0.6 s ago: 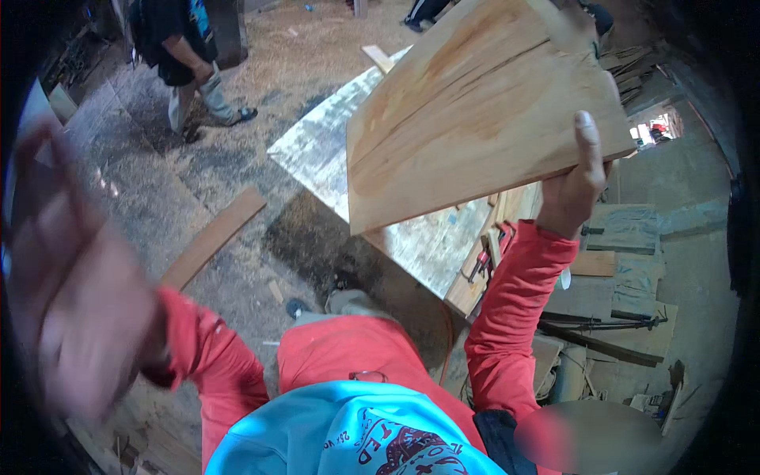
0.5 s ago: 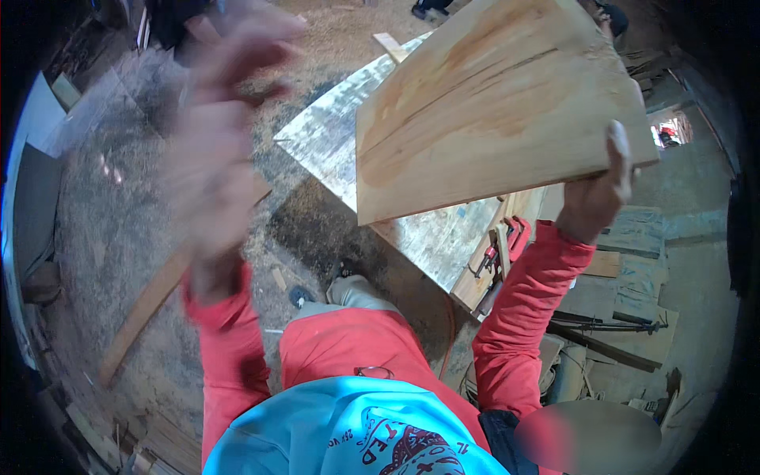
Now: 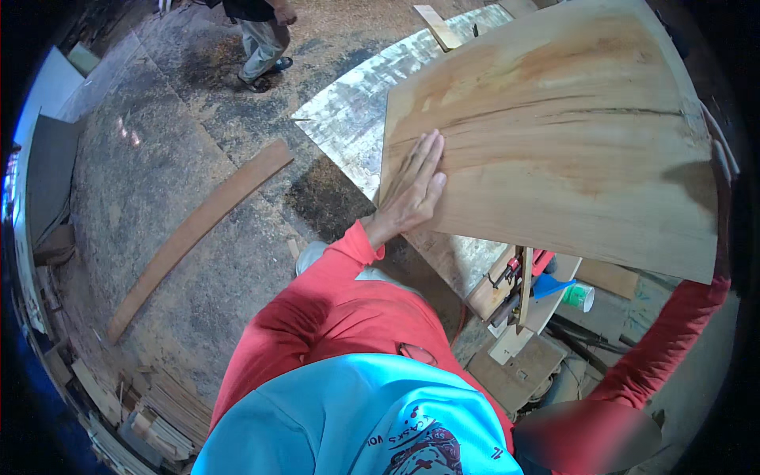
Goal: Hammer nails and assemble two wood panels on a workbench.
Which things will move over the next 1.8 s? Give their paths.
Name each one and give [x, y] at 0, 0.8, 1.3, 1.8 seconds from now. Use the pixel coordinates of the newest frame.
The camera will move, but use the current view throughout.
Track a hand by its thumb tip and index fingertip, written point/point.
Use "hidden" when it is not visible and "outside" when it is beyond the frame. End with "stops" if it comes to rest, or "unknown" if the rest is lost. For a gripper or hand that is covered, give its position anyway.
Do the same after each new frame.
large light wood panel: [552, 137] [504, 168] [494, 189] [412, 172]
left hand: [430, 173]/[424, 135] [345, 193]/[339, 190] [347, 209]/[336, 205] [288, 155]/[290, 161]
right hand: [697, 173]/[698, 153] [642, 162]/[635, 154] [606, 209]/[601, 204] [566, 236]/[564, 230]

